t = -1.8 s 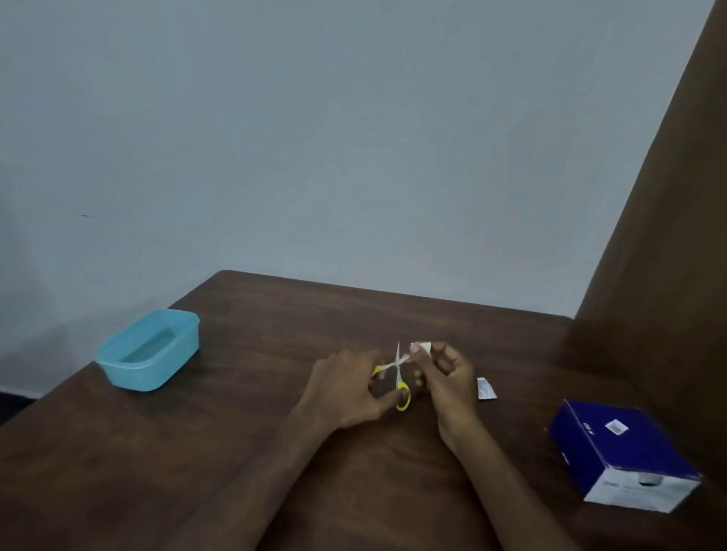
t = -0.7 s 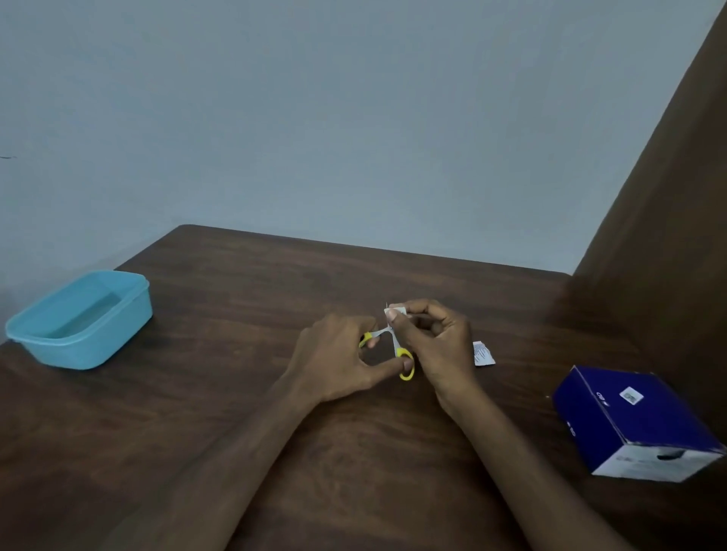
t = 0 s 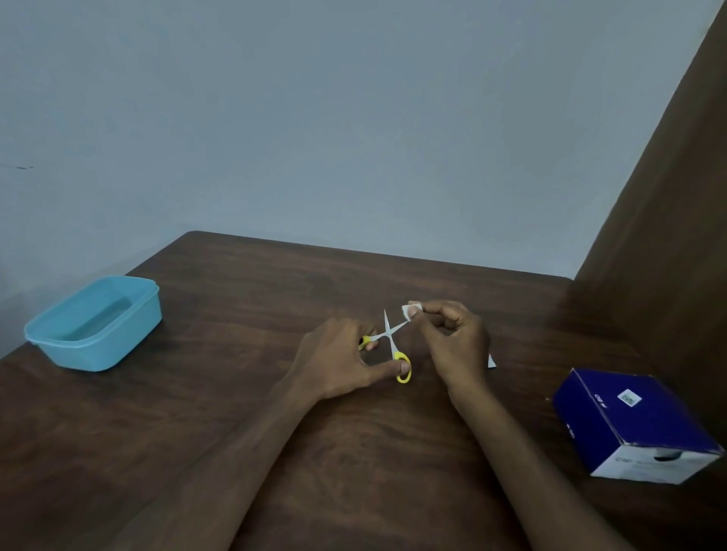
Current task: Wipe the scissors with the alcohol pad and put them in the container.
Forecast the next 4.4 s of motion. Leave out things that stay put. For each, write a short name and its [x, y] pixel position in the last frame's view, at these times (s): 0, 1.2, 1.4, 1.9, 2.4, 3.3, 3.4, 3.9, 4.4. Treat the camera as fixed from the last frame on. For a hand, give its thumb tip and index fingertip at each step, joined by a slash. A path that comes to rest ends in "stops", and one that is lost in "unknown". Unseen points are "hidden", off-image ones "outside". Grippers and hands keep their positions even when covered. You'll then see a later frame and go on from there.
small yellow-handled scissors: [390, 335] [398, 351] [398, 354] [396, 352] [397, 355] [396, 356] [396, 355] [387, 334] [386, 339]
white alcohol pad: [411, 309] [409, 308] [397, 336] [414, 306] [402, 316] [391, 338] [394, 331] [396, 332] [391, 328]
left hand: [407, 362]/[357, 351] [415, 386]/[361, 357] [414, 382]/[361, 361] [414, 386]/[357, 361] [415, 389]/[356, 362] [415, 384]/[356, 358] [418, 387]/[357, 361] [412, 359]/[360, 351] [411, 362]/[366, 352]
right hand: [411, 308]/[415, 310] [404, 306]/[416, 319] [391, 337]/[405, 344] [406, 306]/[422, 318] [397, 314]/[414, 325] [387, 340]/[406, 344] [388, 333]/[407, 341] stops

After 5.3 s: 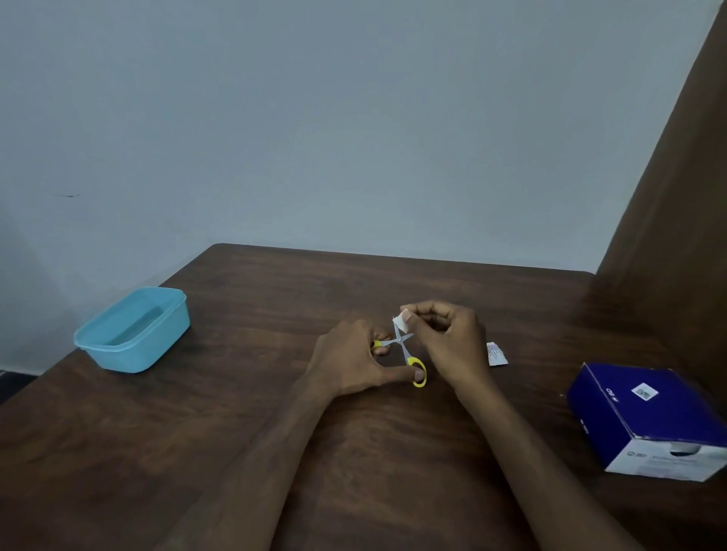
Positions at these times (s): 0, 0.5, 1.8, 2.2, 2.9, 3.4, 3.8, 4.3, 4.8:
small yellow-handled scissors: [401, 342] [400, 342] [401, 345] [390, 328] [393, 330] [392, 330] [391, 328] [394, 333] [396, 336]
white alcohol pad: [401, 322] [405, 321] [403, 306] [395, 325] [404, 323] [422, 316] [421, 311] [405, 319] [408, 322]
left hand: [424, 370]/[361, 349] [423, 371]/[363, 350] [426, 376]/[364, 353] [419, 350]/[358, 341] [420, 349]/[358, 344] [420, 351]/[358, 345] [417, 348]/[358, 346] [418, 355]/[367, 352] [422, 359]/[362, 352]
right hand: [407, 314]/[405, 314] [410, 312]/[407, 312] [415, 310]/[413, 296] [406, 325]/[409, 302] [411, 320]/[424, 307] [436, 312]/[436, 305] [418, 314]/[432, 303] [405, 318]/[427, 314] [408, 322]/[429, 318]

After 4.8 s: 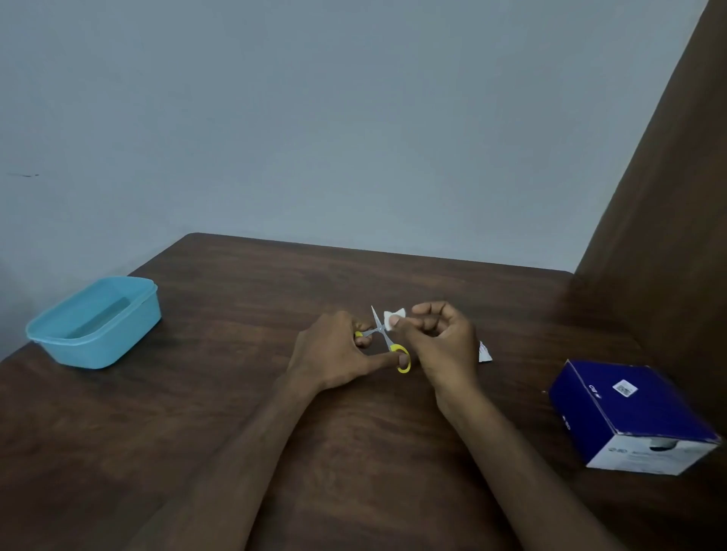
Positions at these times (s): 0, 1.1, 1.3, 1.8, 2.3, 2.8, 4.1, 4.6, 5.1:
small yellow-handled scissors: [382, 332] [383, 333] [377, 328] [380, 319] [384, 325] [372, 298] [392, 312] [395, 312] [389, 310]
white alcohol pad: [394, 318] [423, 303] [379, 331] [388, 327] [389, 322] [389, 320] [397, 318] [397, 322] [401, 322]
left hand: [408, 355]/[346, 348] [410, 356]/[344, 347] [405, 347]/[352, 350] [406, 345]/[352, 340] [411, 357]/[354, 343] [372, 287]/[351, 327] [380, 312]/[386, 307] [380, 316]/[381, 321] [376, 314]/[377, 320]
right hand: [394, 317]/[415, 313] [424, 296]/[431, 294] [381, 325]/[385, 323] [386, 321]/[394, 324] [385, 319]/[395, 324] [390, 315]/[395, 322] [390, 315]/[404, 317] [391, 319]/[403, 318] [403, 317]/[409, 317]

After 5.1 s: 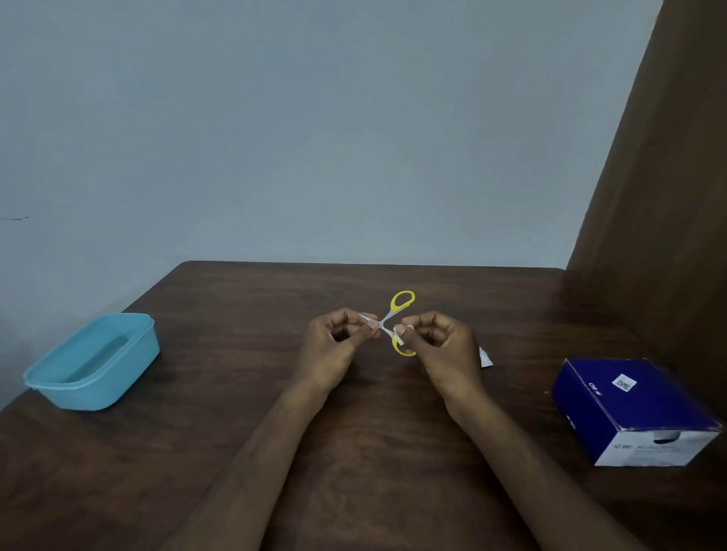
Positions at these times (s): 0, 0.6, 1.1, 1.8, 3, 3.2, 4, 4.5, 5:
small yellow-handled scissors: [385, 324] [396, 339] [390, 342] [386, 347] [391, 331] [391, 331] [388, 335] [392, 337] [396, 336]
white alcohol pad: [399, 334] [395, 328] [402, 335] [407, 330] [407, 315] [409, 304] [394, 324] [409, 309] [405, 309]
left hand: [373, 328]/[374, 335] [381, 339]/[379, 341] [377, 335]/[376, 341] [376, 341]/[367, 341] [385, 342]/[381, 351] [383, 340]/[380, 350] [383, 343]/[380, 351] [386, 343]/[383, 357] [390, 343]/[390, 348]
right hand: [400, 330]/[405, 329] [397, 320]/[400, 319] [400, 329]/[404, 331] [402, 327]/[404, 329] [410, 306]/[411, 299] [417, 305]/[416, 295] [396, 322]/[396, 320] [414, 308]/[412, 298] [406, 312]/[411, 309]

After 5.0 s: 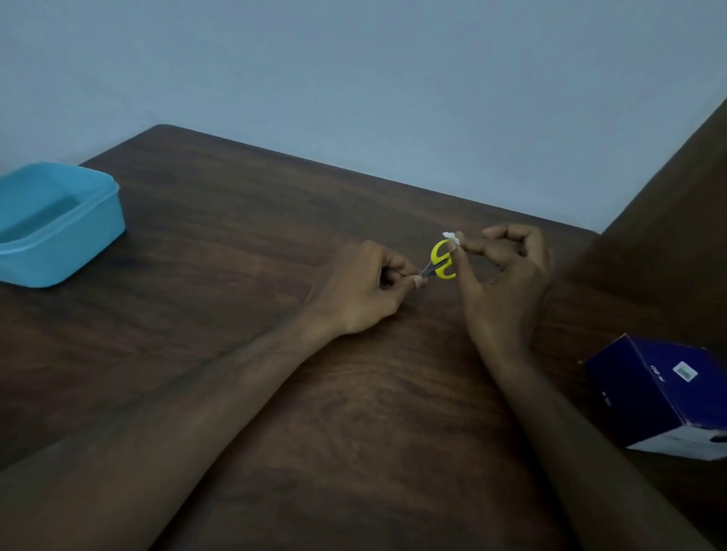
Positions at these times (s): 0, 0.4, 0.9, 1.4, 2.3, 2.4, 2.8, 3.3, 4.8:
small yellow-handled scissors: [432, 268] [428, 261] [426, 269] [422, 258] [427, 256] [430, 258] [430, 267] [424, 257] [418, 245]
white alcohol pad: [452, 237] [448, 243] [431, 255] [452, 239] [458, 229] [453, 232] [446, 250] [454, 241] [434, 251]
left hand: [423, 275]/[421, 280] [415, 270]/[417, 272] [412, 271]/[408, 278] [411, 263]/[410, 272] [416, 261]/[416, 271] [419, 264]/[415, 274] [420, 272]/[417, 277] [412, 262]/[409, 274] [402, 250]/[411, 262]
right hand: [454, 241]/[459, 239] [447, 248]/[452, 248] [431, 252]/[433, 255] [454, 235]/[459, 233] [468, 232]/[470, 231] [460, 236]/[464, 240] [442, 248]/[447, 258] [451, 241]/[449, 246] [446, 247]/[447, 251]

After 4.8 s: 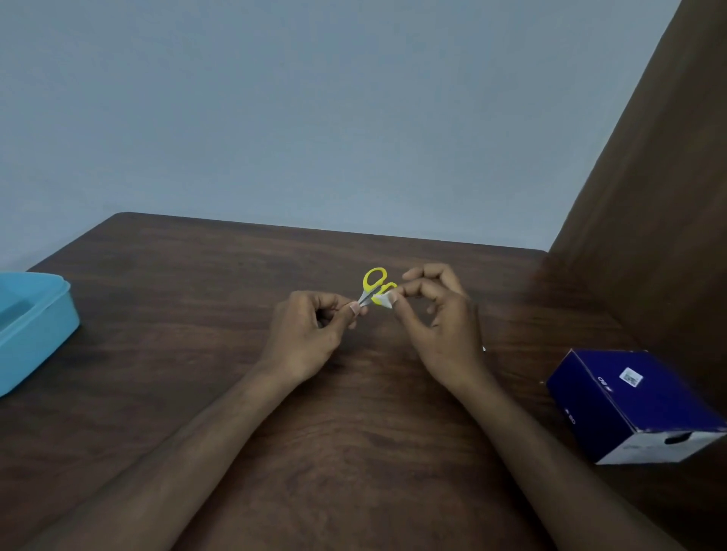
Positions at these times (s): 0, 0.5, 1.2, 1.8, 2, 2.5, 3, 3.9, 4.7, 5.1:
small yellow-handled scissors: [368, 295] [379, 296] [383, 308] [374, 303] [372, 302] [375, 306] [378, 298] [382, 305] [383, 313] [391, 316]
white alcohol pad: [384, 299] [370, 302] [405, 282] [383, 302] [388, 298] [398, 297] [402, 296] [408, 299] [430, 277] [404, 285]
left hand: [355, 303]/[364, 313] [371, 312]/[372, 316] [377, 324]/[370, 341] [368, 316]/[366, 337] [367, 312]/[367, 335] [367, 316]/[365, 336] [367, 311]/[368, 327] [369, 315]/[369, 330] [374, 321]/[370, 343] [379, 328]/[370, 343]
right hand: [394, 294]/[396, 297] [380, 309]/[392, 294] [412, 285]/[416, 273] [399, 302]/[388, 290] [408, 295]/[397, 287] [395, 308]/[392, 291] [408, 296]/[423, 285] [404, 304]/[413, 302] [432, 279]/[433, 271] [403, 292]/[406, 295]

